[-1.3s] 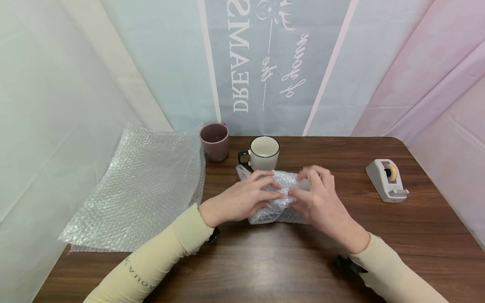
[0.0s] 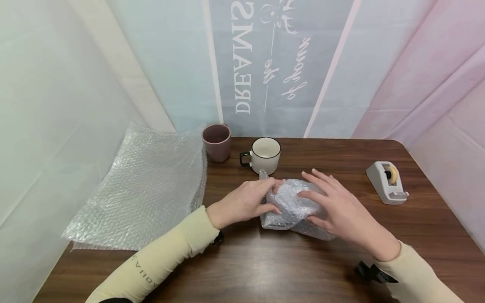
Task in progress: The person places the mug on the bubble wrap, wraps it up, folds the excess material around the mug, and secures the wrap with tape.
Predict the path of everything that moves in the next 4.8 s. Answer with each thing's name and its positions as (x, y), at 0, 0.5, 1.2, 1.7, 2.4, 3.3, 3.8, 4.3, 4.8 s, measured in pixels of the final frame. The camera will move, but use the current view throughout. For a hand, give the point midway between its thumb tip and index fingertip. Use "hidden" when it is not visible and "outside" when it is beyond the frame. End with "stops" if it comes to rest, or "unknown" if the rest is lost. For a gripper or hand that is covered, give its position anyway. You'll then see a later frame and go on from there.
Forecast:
bubble-wrapped bundle: (293, 206) (292, 205) (294, 206) (306, 200) (332, 172) (335, 156) (335, 156) (339, 153) (339, 153)
bubble wrap sheet: (145, 188) (145, 188) (145, 188) (145, 188) (145, 188) (145, 188) (142, 188) (142, 185) (192, 169)
left hand: (285, 201) (284, 196) (283, 200) (282, 196) (221, 182) (198, 180) (190, 182) (179, 164) (221, 189)
right hand: (308, 210) (307, 213) (302, 211) (313, 202) (340, 169) (342, 152) (346, 156) (352, 164) (343, 168)

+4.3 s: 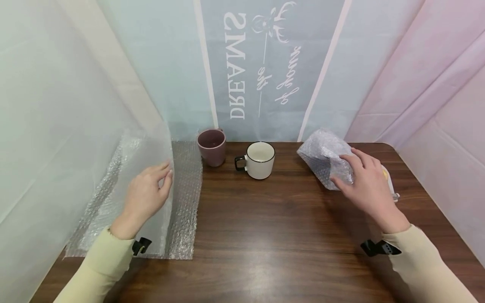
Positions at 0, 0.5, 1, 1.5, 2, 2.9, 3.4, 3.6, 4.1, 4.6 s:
bubble wrap sheet: (136, 192) (186, 177) (242, 189) (262, 215) (274, 232) stops
left hand: (173, 170) (215, 195) (239, 244) (220, 218) (221, 228) (223, 224) stops
right hand: (343, 169) (334, 173) (323, 185) (342, 220) (356, 247) (357, 228) (316, 176) (297, 163) (261, 156) (260, 153)

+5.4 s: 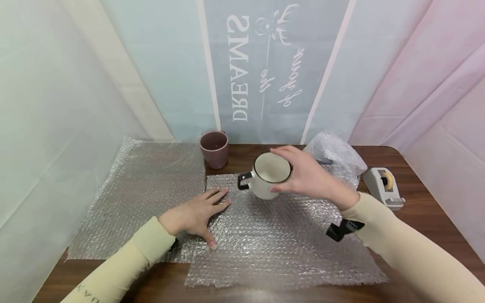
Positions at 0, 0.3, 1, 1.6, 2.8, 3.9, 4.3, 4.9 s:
bubble wrap sheet: (280, 230) (280, 230) (280, 230) (279, 230) (270, 232) (271, 231) (267, 228) (262, 220)
white mug with black handle: (269, 175) (274, 201) (273, 205) (268, 205) stops
left hand: (226, 225) (226, 225) (219, 179) (214, 178) (251, 183) (252, 207) stops
right hand: (274, 171) (278, 198) (282, 202) (324, 241) (306, 249) (339, 243) (324, 208) (287, 208)

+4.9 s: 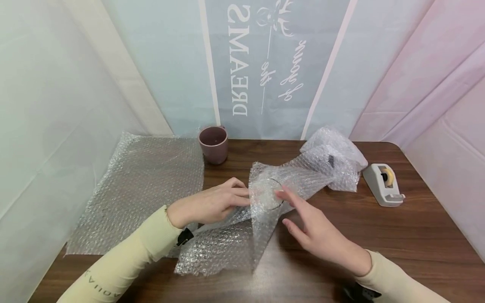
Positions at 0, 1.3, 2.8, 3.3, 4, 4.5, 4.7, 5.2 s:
bubble wrap sheet: (261, 216) (259, 214) (268, 206) (269, 206) (271, 205) (273, 201) (272, 201) (267, 209)
left hand: (250, 205) (204, 243) (251, 186) (264, 227) (263, 229) (263, 228) (263, 226) (261, 215)
right hand: (287, 204) (278, 213) (278, 207) (279, 204) (319, 190) (308, 179) (306, 182) (287, 200)

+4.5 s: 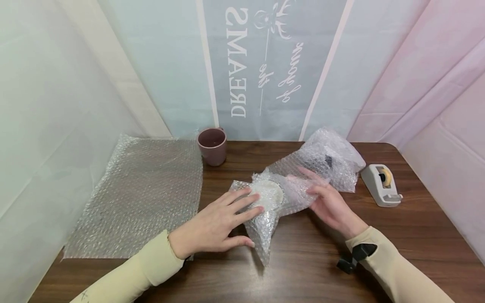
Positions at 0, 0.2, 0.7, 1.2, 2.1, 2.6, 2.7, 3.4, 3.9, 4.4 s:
bubble wrap sheet: (271, 202) (270, 202) (266, 211) (262, 211) (264, 212) (267, 212) (267, 212) (269, 208) stops
left hand: (262, 229) (262, 227) (260, 217) (254, 205) (259, 212) (262, 212) (262, 215) (264, 215) (267, 216) (271, 210)
right hand: (306, 180) (305, 183) (286, 201) (279, 211) (272, 210) (288, 207) (288, 207) (274, 212) (274, 210) (349, 181)

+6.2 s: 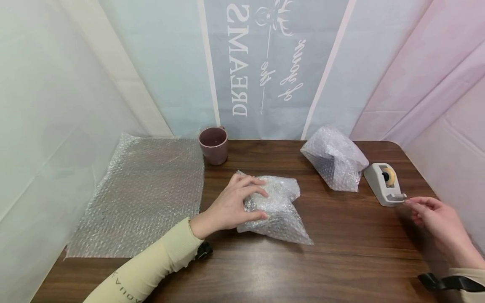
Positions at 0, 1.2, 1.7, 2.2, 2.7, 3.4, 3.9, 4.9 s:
strip of clear tape: (404, 200) (384, 205) (301, 218) (279, 209) (275, 207) hidden hidden hidden
left hand: (271, 209) (271, 209) (272, 211) (272, 211) (272, 210) (272, 211) (272, 212) (257, 193)
right hand: (414, 205) (389, 207) (309, 222) (284, 215) (284, 210) (279, 217) (274, 216) (264, 219)

